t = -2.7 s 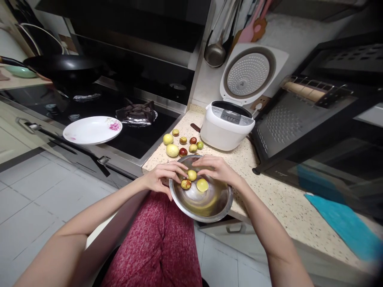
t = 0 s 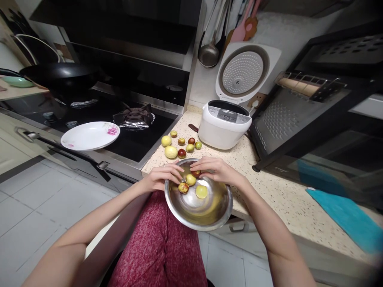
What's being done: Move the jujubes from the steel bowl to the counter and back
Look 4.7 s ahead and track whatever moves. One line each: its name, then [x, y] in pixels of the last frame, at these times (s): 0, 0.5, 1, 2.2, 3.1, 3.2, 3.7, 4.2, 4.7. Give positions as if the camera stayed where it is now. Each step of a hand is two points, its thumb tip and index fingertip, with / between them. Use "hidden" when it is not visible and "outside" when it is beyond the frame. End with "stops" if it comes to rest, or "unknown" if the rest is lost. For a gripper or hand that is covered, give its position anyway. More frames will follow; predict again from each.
green jujube: [198, 145] [198, 145] [198, 145] [198, 149] [204, 149] [200, 159] [197, 185] [198, 189] [197, 191]
left hand: [172, 193]/[181, 185] [172, 192]/[180, 186] [171, 192]/[181, 184] [167, 207]/[181, 184] stops
right hand: [198, 177]/[189, 172] [198, 182]/[190, 180] [204, 151]/[198, 145] [200, 152]/[195, 147] [202, 154]/[202, 146] [199, 165]/[197, 157] [198, 192]/[188, 186] [198, 194]/[189, 190] [198, 196]/[189, 189]

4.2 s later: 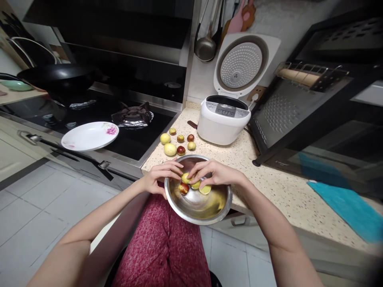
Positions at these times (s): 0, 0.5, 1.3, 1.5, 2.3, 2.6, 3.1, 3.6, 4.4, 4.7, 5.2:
green jujube: [196, 184] [195, 186] [196, 196] stops
green jujube with brown spots: [191, 146] [191, 146] [191, 146] [189, 147] [196, 148] [198, 145] [201, 165] [198, 181] [196, 184] stops
right hand: [198, 190]/[189, 186] [197, 192]/[189, 185] [194, 152]/[188, 144] [192, 155]/[185, 146] [196, 151]/[192, 144] [198, 149]/[193, 143] [202, 173]/[196, 162] [201, 187]/[189, 179] [200, 186]/[190, 177] [200, 152]/[197, 151] [197, 148]/[192, 142]

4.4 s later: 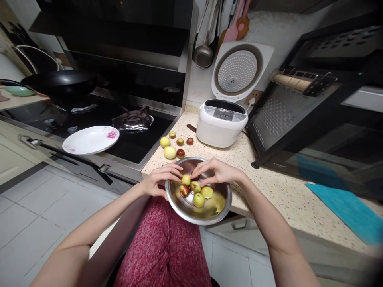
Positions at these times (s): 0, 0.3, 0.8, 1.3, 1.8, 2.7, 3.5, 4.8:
small dark red jujube: [190, 141] [190, 141] [190, 141] [189, 142] [192, 143] [200, 185] [187, 182] [187, 182]
large red and yellow jujube: [180, 153] [180, 153] [180, 153] [180, 153] [180, 153] [180, 153] [180, 153] [195, 155]
right hand: [200, 188]/[190, 180] [199, 155]/[196, 154] [196, 150]/[191, 145] [192, 146]/[186, 137] [192, 147]/[191, 142] [208, 185]/[201, 183] [188, 149]/[185, 150] [198, 161]/[193, 152]

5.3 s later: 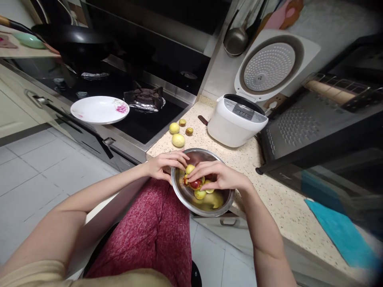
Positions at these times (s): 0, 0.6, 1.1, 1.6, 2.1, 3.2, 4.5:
steel bowl: [202, 183] [202, 183] [203, 183] [203, 183] [201, 175] stops
brown and green jujube: [189, 132] [189, 132] [189, 132] [189, 132] [189, 132] [203, 155] [211, 171]
right hand: [199, 192]/[187, 184] [201, 191]/[192, 183] [199, 181]/[194, 177] [199, 158]/[196, 159] [200, 137]/[197, 136] [203, 160]/[200, 151] [209, 174]/[207, 174]

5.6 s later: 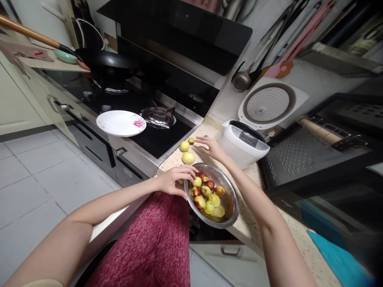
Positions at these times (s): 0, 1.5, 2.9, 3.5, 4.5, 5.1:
small yellow-brown jujube: [191, 141] [215, 178] [214, 182] hidden hidden hidden
large pale yellow jujube: [188, 158] [189, 158] [186, 152] [201, 174] [211, 175] [208, 178]
left hand: [188, 204]/[195, 186] [190, 165]/[198, 161] [194, 159]/[196, 150] [212, 187]/[215, 170] [189, 153]/[195, 145] [185, 152]/[190, 149]
right hand: [198, 146]/[193, 142] [215, 181]/[210, 174] [219, 179]/[210, 178] [218, 183]/[213, 173] [218, 184]/[215, 170] [215, 188]/[210, 171]

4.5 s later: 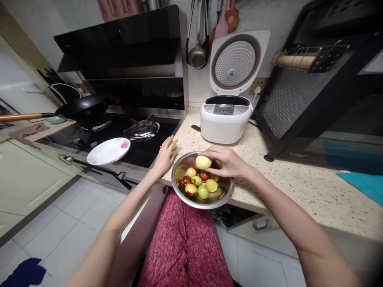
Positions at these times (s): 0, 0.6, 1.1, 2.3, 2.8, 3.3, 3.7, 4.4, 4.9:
steel bowl: [203, 180] [202, 180] [203, 180] [203, 181] [203, 181] [203, 180] [203, 175] [200, 156] [200, 152]
green jujube: [203, 192] [203, 192] [203, 192] [203, 192] [203, 192] [205, 193] [203, 183] [201, 168] [201, 165]
large red and yellow jujube: [191, 191] [191, 191] [191, 191] [191, 191] [191, 191] hidden hidden [191, 166] [191, 163]
brown and green jujube: [214, 176] [214, 176] [214, 176] [214, 176] [214, 176] [215, 175] [215, 170] [212, 153] [214, 150]
large pale yellow jujube: [203, 162] [201, 166] [201, 165] [202, 164] [201, 165] [202, 165] [201, 161] [197, 146] [184, 153]
round yellow jujube: [174, 146] [170, 148] [179, 152] [200, 181] [205, 179] [205, 179] [206, 174] [199, 157] [197, 155]
left hand: [177, 151]/[179, 141] [172, 152]/[176, 147] [180, 159]/[183, 149] [196, 187]/[201, 175] [188, 176]/[196, 171] [196, 215]/[205, 199] [199, 203]/[211, 193] [192, 178]/[190, 152] [195, 167]/[185, 142]
right hand: [206, 168]/[198, 157] [204, 173]/[194, 159] [203, 174]/[193, 159] [202, 173]/[195, 159] [203, 167]/[195, 156] [207, 155]/[202, 153] [212, 148]/[215, 151] [214, 143]/[225, 152] [216, 137]/[223, 146]

